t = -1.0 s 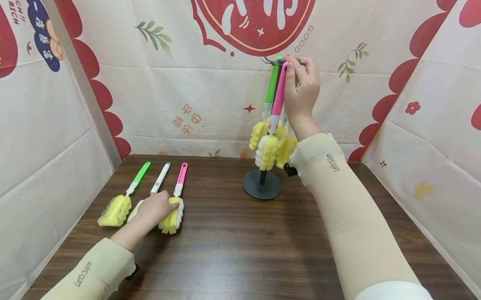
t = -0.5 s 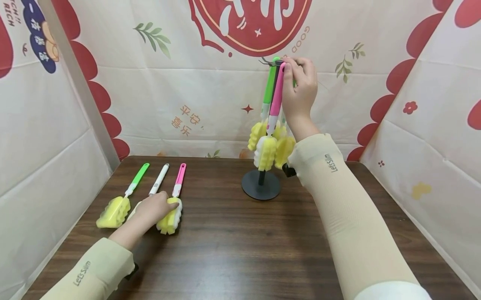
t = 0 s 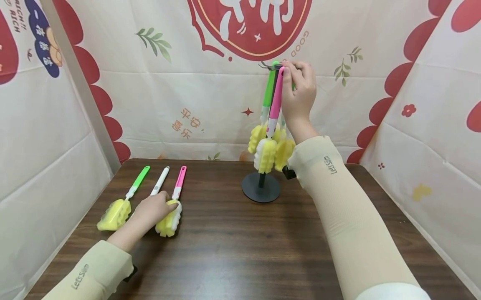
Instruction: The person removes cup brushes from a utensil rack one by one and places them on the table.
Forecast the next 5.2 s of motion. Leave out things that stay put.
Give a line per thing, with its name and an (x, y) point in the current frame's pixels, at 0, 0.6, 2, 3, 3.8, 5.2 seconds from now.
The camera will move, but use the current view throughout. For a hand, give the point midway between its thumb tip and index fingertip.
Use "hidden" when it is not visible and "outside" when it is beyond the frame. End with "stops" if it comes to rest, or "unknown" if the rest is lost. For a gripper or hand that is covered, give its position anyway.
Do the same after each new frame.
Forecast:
pink-handled sponge cup brush: (273, 122) (273, 122) (273, 122) (273, 122) (273, 122) (259, 126)
left hand: (181, 203) (183, 191) (229, 158) (236, 158) (245, 152) (264, 153)
right hand: (292, 65) (292, 65) (303, 64) (296, 68) (293, 62) (289, 66)

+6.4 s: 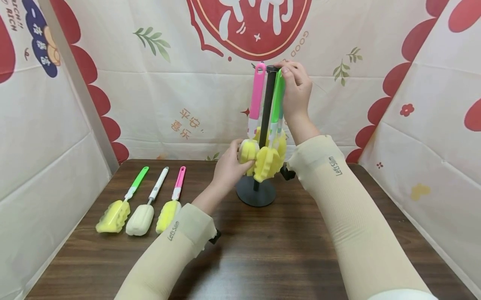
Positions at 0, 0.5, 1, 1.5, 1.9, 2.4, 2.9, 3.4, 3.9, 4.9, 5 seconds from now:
pink-handled sponge cup brush: (253, 122) (245, 123) (237, 124) (231, 127) (226, 134) (221, 147) (216, 163) (213, 173) (210, 184) (204, 198) (204, 198)
left hand: (256, 150) (248, 152) (243, 153) (236, 156) (231, 162) (225, 173) (220, 186) (217, 194) (214, 203) (210, 210) (210, 210)

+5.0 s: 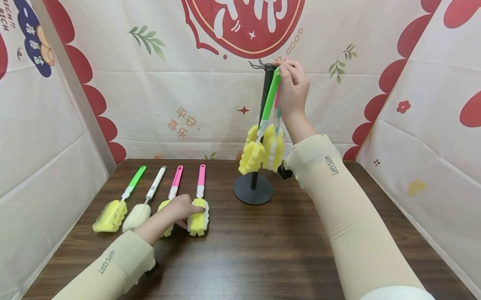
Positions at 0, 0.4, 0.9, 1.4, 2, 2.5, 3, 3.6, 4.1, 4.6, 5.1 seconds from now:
left hand: (206, 209) (206, 209) (204, 205) (202, 193) (217, 168) (229, 132) (236, 103) (249, 81) (264, 72) stops

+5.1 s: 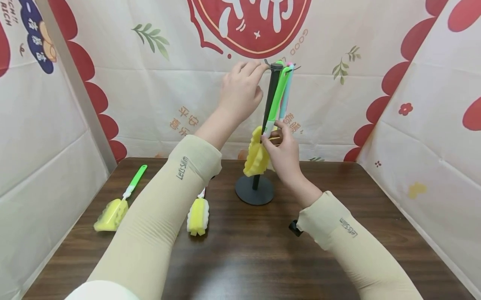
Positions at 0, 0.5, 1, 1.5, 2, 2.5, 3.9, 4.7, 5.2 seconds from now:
green-handled sponge cup brush: (270, 123) (278, 122) (290, 126) (303, 142) (303, 159) (302, 168) (300, 189) (299, 194) (298, 194)
right hand: (274, 129) (283, 128) (295, 132) (309, 145) (309, 158) (309, 168) (307, 186) (307, 195) (307, 195)

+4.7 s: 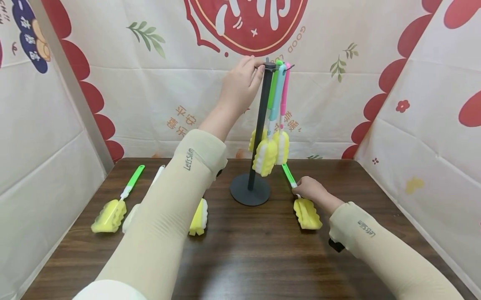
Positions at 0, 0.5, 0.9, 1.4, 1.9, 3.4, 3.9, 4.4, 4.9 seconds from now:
left hand: (273, 66) (273, 66) (274, 66) (273, 67) (273, 67) (272, 68) (272, 68) (274, 65) (286, 69)
right hand: (305, 193) (305, 193) (305, 195) (305, 193) (302, 174) (277, 132) (276, 130) (281, 132) (283, 131)

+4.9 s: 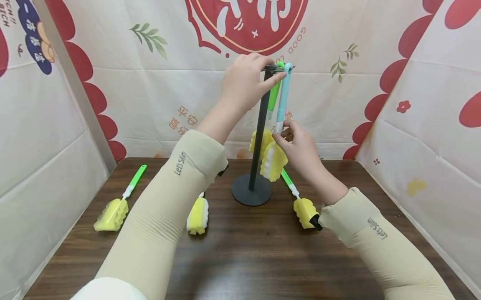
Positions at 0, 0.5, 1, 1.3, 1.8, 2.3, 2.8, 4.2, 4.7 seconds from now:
blue-handled sponge cup brush: (280, 124) (282, 124) (295, 130) (302, 135) (309, 143) (315, 153) (319, 168) (321, 186) (321, 190)
left hand: (286, 70) (287, 72) (286, 71) (285, 69) (277, 69) stops
right hand: (283, 131) (286, 130) (298, 136) (306, 139) (314, 145) (321, 154) (325, 169) (329, 188) (329, 189)

